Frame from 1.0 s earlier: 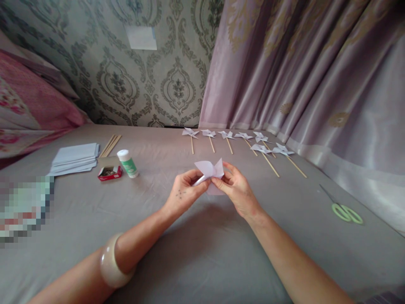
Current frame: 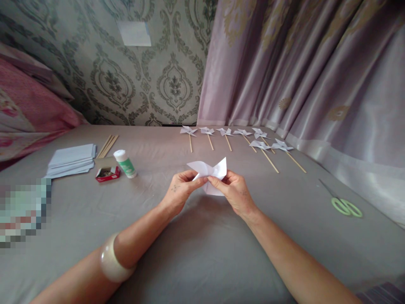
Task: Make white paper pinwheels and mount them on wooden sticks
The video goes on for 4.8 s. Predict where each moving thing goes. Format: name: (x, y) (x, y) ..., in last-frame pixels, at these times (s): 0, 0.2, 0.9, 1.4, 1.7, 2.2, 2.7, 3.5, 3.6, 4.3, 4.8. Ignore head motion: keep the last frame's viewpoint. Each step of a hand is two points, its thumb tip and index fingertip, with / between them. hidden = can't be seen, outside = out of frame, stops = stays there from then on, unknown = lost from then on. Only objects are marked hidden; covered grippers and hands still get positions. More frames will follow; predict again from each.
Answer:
white paper pinwheel: (209, 176) (208, 177) (207, 178) (202, 174) (202, 175) (208, 170) (205, 173) (207, 174) (207, 174) (206, 173) (200, 166)
left hand: (209, 179)/(209, 177) (208, 179)/(207, 179) (206, 180)/(206, 179) (204, 175)/(202, 175) (204, 177)/(202, 175) (203, 176)/(203, 174) (205, 178)/(207, 179) (208, 182)/(209, 179) (208, 182)/(209, 179) (209, 182)/(208, 180) (199, 171)/(201, 170)
right hand: (208, 178)/(209, 176) (208, 178)/(208, 177) (205, 180)/(206, 178) (225, 163)/(220, 164) (213, 181)/(208, 174) (208, 181)/(209, 184) (208, 187)/(206, 189) (208, 180)/(208, 184) (208, 180)/(208, 184) (208, 182)/(207, 185) (221, 170)/(223, 169)

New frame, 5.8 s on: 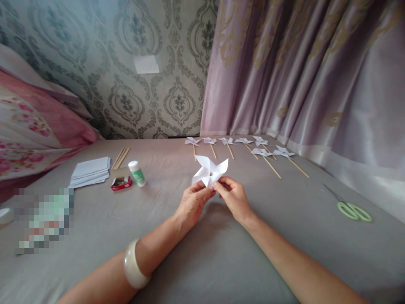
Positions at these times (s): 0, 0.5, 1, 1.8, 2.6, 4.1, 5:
white paper pinwheel: (211, 173) (215, 174) (212, 177) (216, 178) (211, 181) (209, 178) (220, 177)
wooden stick: hidden hidden hidden hidden (115, 167) (102, 116) (191, 199)
left hand: (216, 187)/(213, 183) (215, 189)/(214, 188) (216, 186)/(220, 192) (133, 164)/(138, 172) (125, 159)/(123, 157) (108, 110)/(111, 109) (197, 185)/(199, 181)
right hand: (214, 182)/(213, 183) (214, 183)/(211, 185) (215, 186)/(212, 190) (213, 185)/(217, 193) (209, 188)/(213, 195) (210, 184)/(211, 187) (220, 186)/(218, 186)

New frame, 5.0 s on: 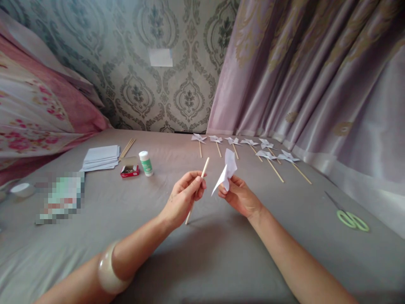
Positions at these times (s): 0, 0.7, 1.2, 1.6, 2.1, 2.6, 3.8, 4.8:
white paper pinwheel: (227, 173) (240, 173) (227, 166) (254, 166) (263, 181) (252, 179) (249, 179) (231, 165)
wooden stick: (197, 191) (210, 196) (205, 189) (213, 190) (229, 188) (229, 187) (231, 185) (212, 198)
left hand: (204, 178)/(206, 175) (236, 191)/(228, 177) (226, 174)/(216, 179) (223, 177)/(229, 174) (242, 186)/(242, 180) (236, 185)/(244, 175) (237, 187)/(243, 177) (229, 179)/(228, 178)
right hand: (226, 181)/(224, 182) (231, 183)/(228, 182) (228, 178)/(224, 170) (249, 170)/(243, 170) (259, 174)/(246, 180) (244, 174)/(239, 180) (243, 179)/(240, 179) (230, 167)/(227, 164)

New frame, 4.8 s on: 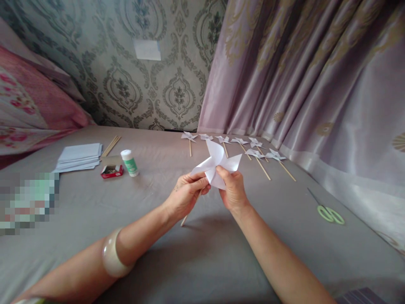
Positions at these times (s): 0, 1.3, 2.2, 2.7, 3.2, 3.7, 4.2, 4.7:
white paper pinwheel: (217, 165) (191, 161) (201, 158) (207, 153) (194, 142) (196, 143) (200, 144) (200, 144)
wooden stick: (197, 199) (185, 197) (192, 188) (198, 183) (188, 171) stops
left hand: (214, 180)/(214, 178) (194, 173)/(189, 172) (200, 180)/(202, 179) (202, 184)/(203, 184) (194, 172)/(192, 172) stops
right hand: (216, 167)/(213, 164) (189, 160)/(190, 162) (199, 156)/(201, 157) (207, 151)/(208, 153) (204, 158)/(201, 156) (198, 163)/(194, 163) (205, 164)/(203, 169) (204, 163)/(200, 164)

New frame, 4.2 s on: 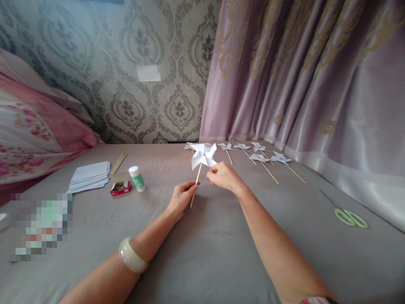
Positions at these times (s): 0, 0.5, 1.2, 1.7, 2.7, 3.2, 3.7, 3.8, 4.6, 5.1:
white paper pinwheel: (204, 155) (204, 155) (204, 155) (205, 155) (203, 153) (189, 153) (199, 156) (212, 154) (241, 155) (241, 156)
wooden stick: (197, 182) (197, 181) (197, 181) (198, 182) (197, 181) (197, 180) (211, 184) (222, 179) (249, 172) (250, 171)
left hand: (201, 185)/(201, 184) (201, 185)/(201, 183) (202, 185)/(201, 184) (202, 186)/(202, 184) (201, 184)/(201, 183) (204, 185)/(201, 182) (206, 186)/(205, 188) (206, 186)/(204, 189) (209, 190)/(207, 194) (209, 190)/(207, 194)
right hand: (211, 174)/(209, 179) (209, 173)/(205, 174) (212, 182)/(209, 183) (218, 182)/(215, 178) (205, 194)/(207, 200) (199, 191)/(200, 194) (214, 193)/(214, 194) (225, 188)/(224, 190) (253, 177)/(251, 176) (254, 176)/(253, 176)

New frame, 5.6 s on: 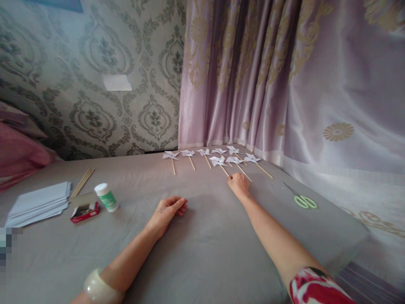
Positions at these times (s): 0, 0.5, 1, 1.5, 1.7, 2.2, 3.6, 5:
left hand: (188, 199)/(188, 204) (188, 199)/(188, 204) (189, 200)/(188, 204) (189, 205)/(191, 209) (191, 206)/(193, 210) (186, 240)/(193, 243) (62, 203)/(53, 203) (35, 196)/(34, 197)
right hand: (231, 178)/(231, 180) (230, 178)/(230, 179) (231, 177)/(230, 178) (206, 190)/(204, 191) (196, 200)/(196, 200) stops

